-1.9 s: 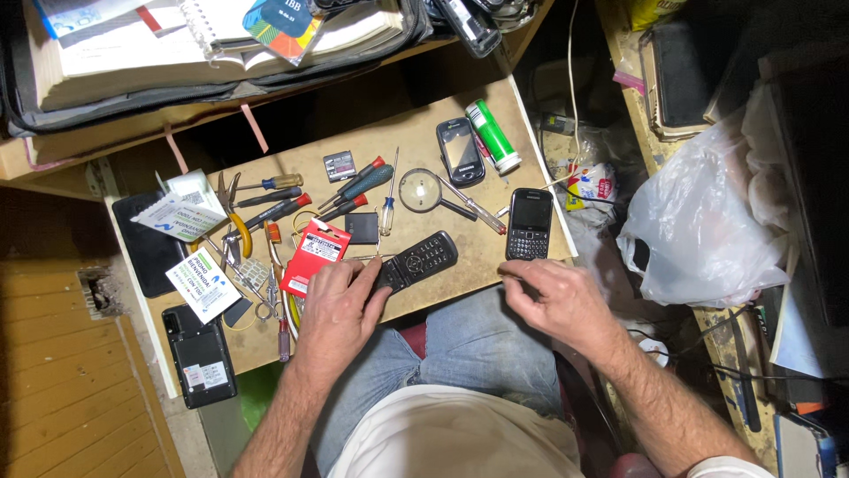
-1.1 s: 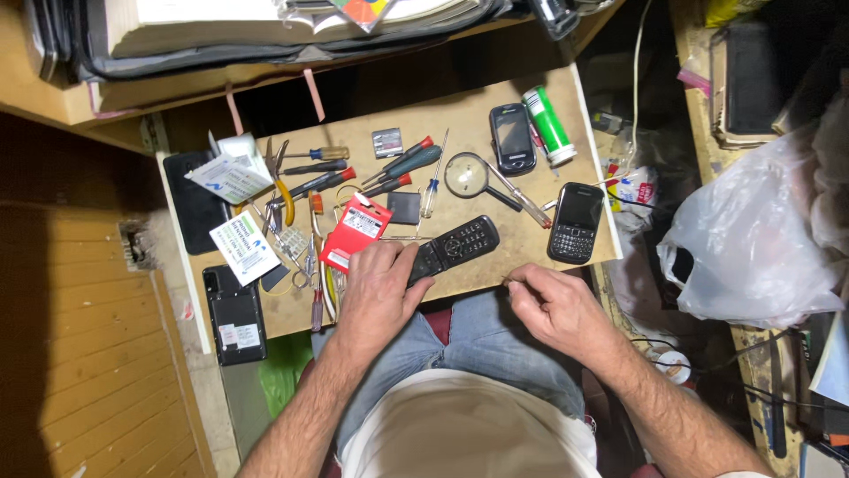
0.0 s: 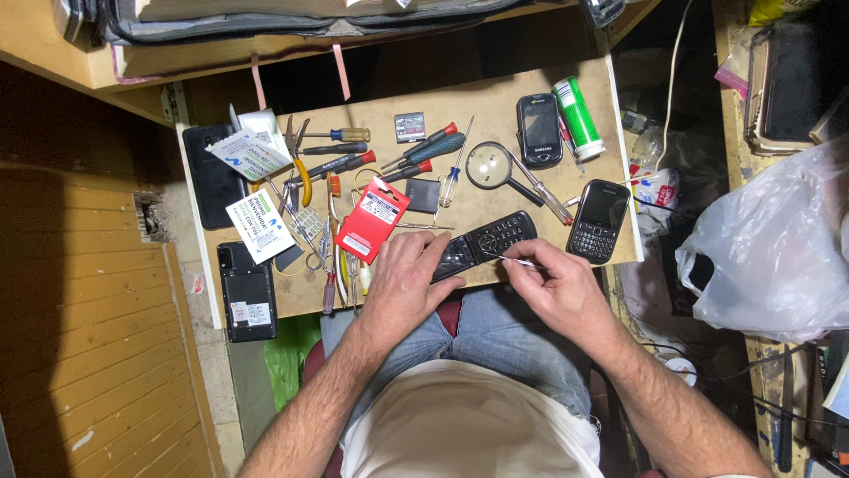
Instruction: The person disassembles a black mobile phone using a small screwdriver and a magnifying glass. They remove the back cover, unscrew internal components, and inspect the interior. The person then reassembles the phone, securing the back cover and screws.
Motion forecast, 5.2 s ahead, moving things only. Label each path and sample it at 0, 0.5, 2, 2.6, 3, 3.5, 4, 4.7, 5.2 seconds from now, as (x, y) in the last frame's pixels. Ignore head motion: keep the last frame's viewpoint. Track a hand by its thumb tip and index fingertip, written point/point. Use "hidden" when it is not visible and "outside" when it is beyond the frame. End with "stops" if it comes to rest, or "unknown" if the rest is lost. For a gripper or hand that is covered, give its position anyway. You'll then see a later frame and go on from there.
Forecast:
small precision screwdriver: (517, 260) (518, 270) (548, 263) (529, 267) (508, 254) (509, 259) (508, 258) (497, 265) (486, 256)
left hand: (459, 281)/(450, 237) (478, 291)/(446, 271) (459, 275)/(454, 231) (461, 271)/(455, 233) stops
right hand: (510, 266)/(507, 260) (512, 271)/(510, 269) (530, 261)/(516, 249) (516, 277)/(506, 262) (494, 255)/(490, 245) (494, 260)/(490, 252) (495, 257)/(491, 251) (488, 262)/(483, 258) (481, 258)/(481, 256)

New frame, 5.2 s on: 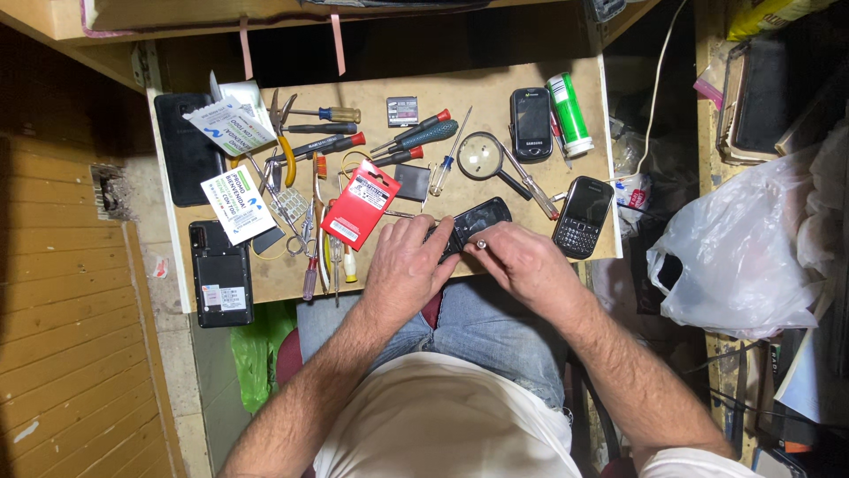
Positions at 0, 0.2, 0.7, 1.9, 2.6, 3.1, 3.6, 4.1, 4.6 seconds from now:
left hand: (454, 260)/(450, 221) (453, 261)/(450, 223) (458, 263)/(454, 224) (479, 255)/(479, 248) (461, 247)/(467, 246) stops
right hand: (474, 247)/(474, 246) (471, 247)/(475, 246) (469, 251)/(468, 251) (478, 263)/(494, 245) (471, 250)/(486, 251) stops

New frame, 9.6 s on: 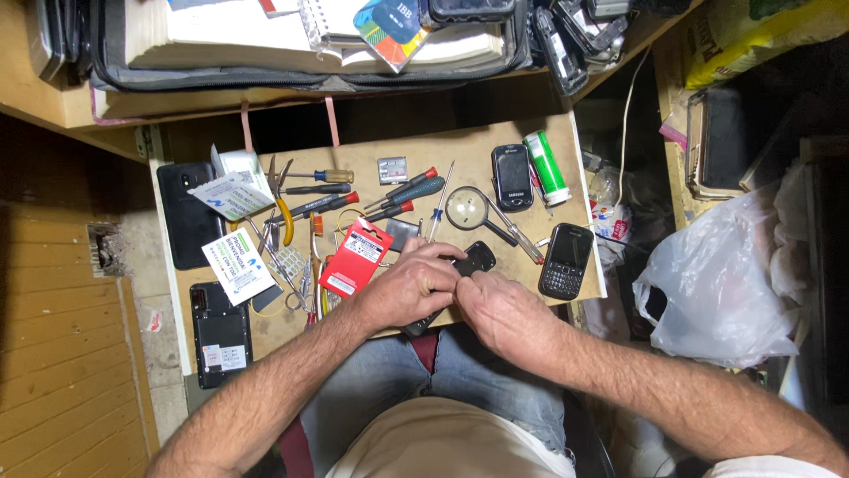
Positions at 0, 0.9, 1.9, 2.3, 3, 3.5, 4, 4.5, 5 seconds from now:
right hand: (462, 306)/(474, 305) (463, 303)/(474, 299) (467, 305)/(477, 299) (472, 299)/(472, 294) (470, 295)/(466, 287) (457, 299)/(472, 292) (455, 298)/(475, 293) (464, 304)/(475, 293) (464, 297)/(469, 288)

